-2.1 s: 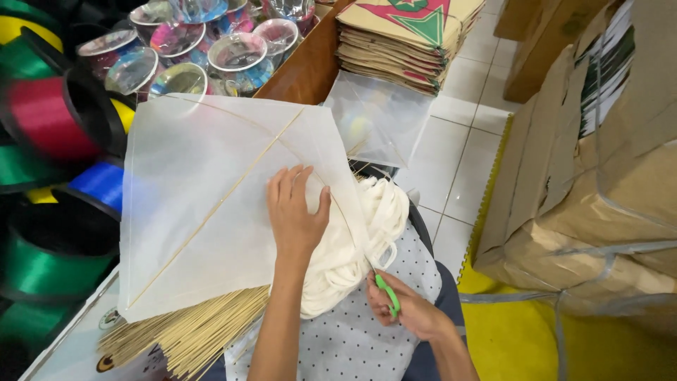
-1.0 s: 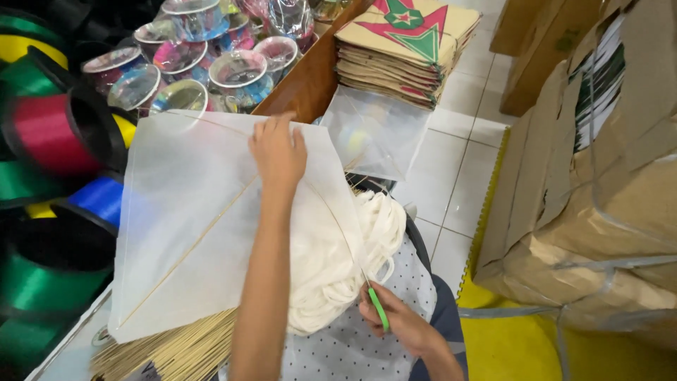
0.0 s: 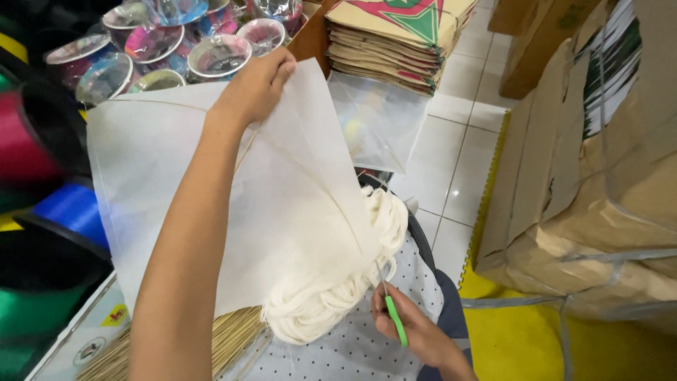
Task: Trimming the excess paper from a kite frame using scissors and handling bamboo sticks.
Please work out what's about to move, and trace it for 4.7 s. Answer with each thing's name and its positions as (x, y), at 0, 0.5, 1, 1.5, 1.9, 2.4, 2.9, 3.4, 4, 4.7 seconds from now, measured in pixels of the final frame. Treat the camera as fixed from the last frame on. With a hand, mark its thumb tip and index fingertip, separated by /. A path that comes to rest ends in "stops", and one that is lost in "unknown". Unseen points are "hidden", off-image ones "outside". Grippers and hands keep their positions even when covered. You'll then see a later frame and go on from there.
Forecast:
green-handled scissors: (390, 305) (402, 287) (395, 281) stops
left hand: (288, 64)/(288, 76) (262, 43)/(260, 58) (267, 49)/(267, 61) (266, 50)/(266, 63) (267, 53)/(267, 66) stops
right hand: (373, 314)/(377, 315) (395, 307)/(391, 299) (390, 301)/(386, 289) (389, 301)/(379, 286) (390, 304)/(384, 290) (395, 309)/(389, 292) stops

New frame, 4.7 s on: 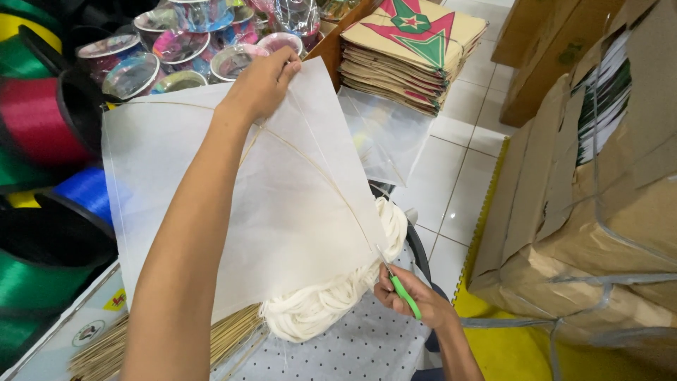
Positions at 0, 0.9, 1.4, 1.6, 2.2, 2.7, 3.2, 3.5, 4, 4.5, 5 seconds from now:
white paper kite with bamboo frame: (240, 190) (240, 192) (242, 191) (243, 193) (245, 195) (245, 199) (246, 200) (246, 202) (249, 205) (248, 210) (246, 210)
left hand: (294, 63)/(292, 74) (295, 63)/(293, 77) (299, 66)/(297, 78) (301, 67)/(298, 79) (303, 69)/(301, 81) (303, 74)/(302, 87) (305, 75)/(305, 86) (304, 76)/(305, 88) (309, 80)/(307, 93) stops
right hand: (392, 301)/(390, 292) (388, 298)/(392, 293) (392, 300)/(391, 294) (391, 300)/(393, 293) (391, 301)/(391, 293) (390, 301)/(392, 294) (391, 301)/(393, 294) (387, 298)/(395, 293) (388, 300)/(394, 296) (390, 300)/(368, 287) (387, 299)/(366, 286)

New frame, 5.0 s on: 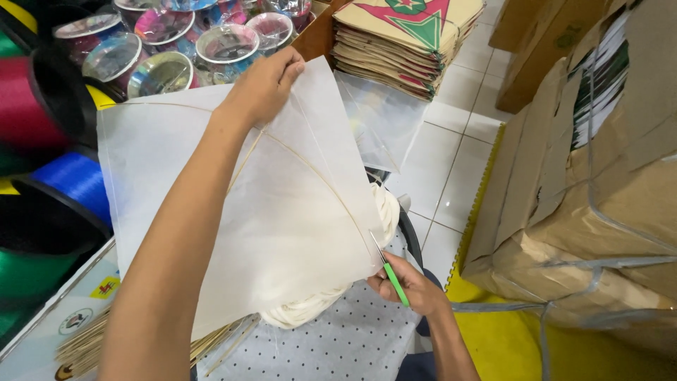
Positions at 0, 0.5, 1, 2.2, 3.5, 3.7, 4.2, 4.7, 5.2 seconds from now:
white paper kite with bamboo frame: (236, 197) (241, 201) (244, 203) (247, 206) (253, 212) stops
left hand: (297, 64)/(295, 78) (303, 69)/(301, 85) (306, 73)/(306, 86) (309, 78)/(309, 90) (314, 84)/(312, 98) stops
right hand: (379, 286)/(359, 273) (381, 288)/(356, 266) (382, 289)/(361, 275) (381, 294)/(359, 275) (396, 296)/(366, 281) (392, 295)/(362, 277) (390, 296)/(364, 280) (384, 293)/(358, 273) (382, 293)/(360, 277)

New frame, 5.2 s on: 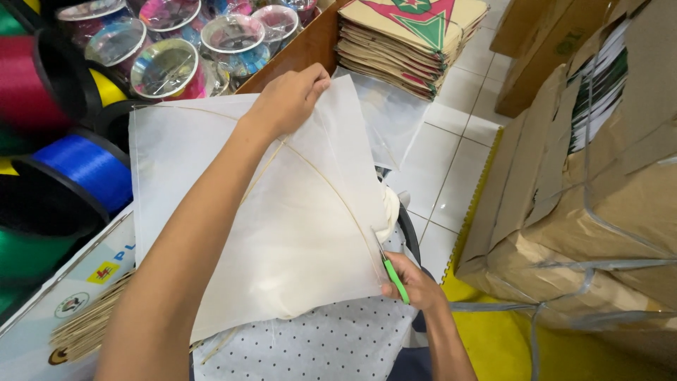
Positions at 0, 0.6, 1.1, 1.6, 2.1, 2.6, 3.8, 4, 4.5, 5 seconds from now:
green-handled scissors: (388, 265) (387, 264) (386, 264) (383, 263) (380, 256) (375, 249) (370, 245) (370, 244) (369, 239) (368, 236)
right hand: (383, 288)/(360, 271) (379, 287)/(357, 264) (380, 285)/(354, 261) (375, 283)/(352, 260) (380, 276)/(350, 248) (368, 269)/(344, 236) (360, 266)/(341, 243) (361, 262)/(340, 243) (358, 257)/(345, 235) (351, 255)/(338, 235)

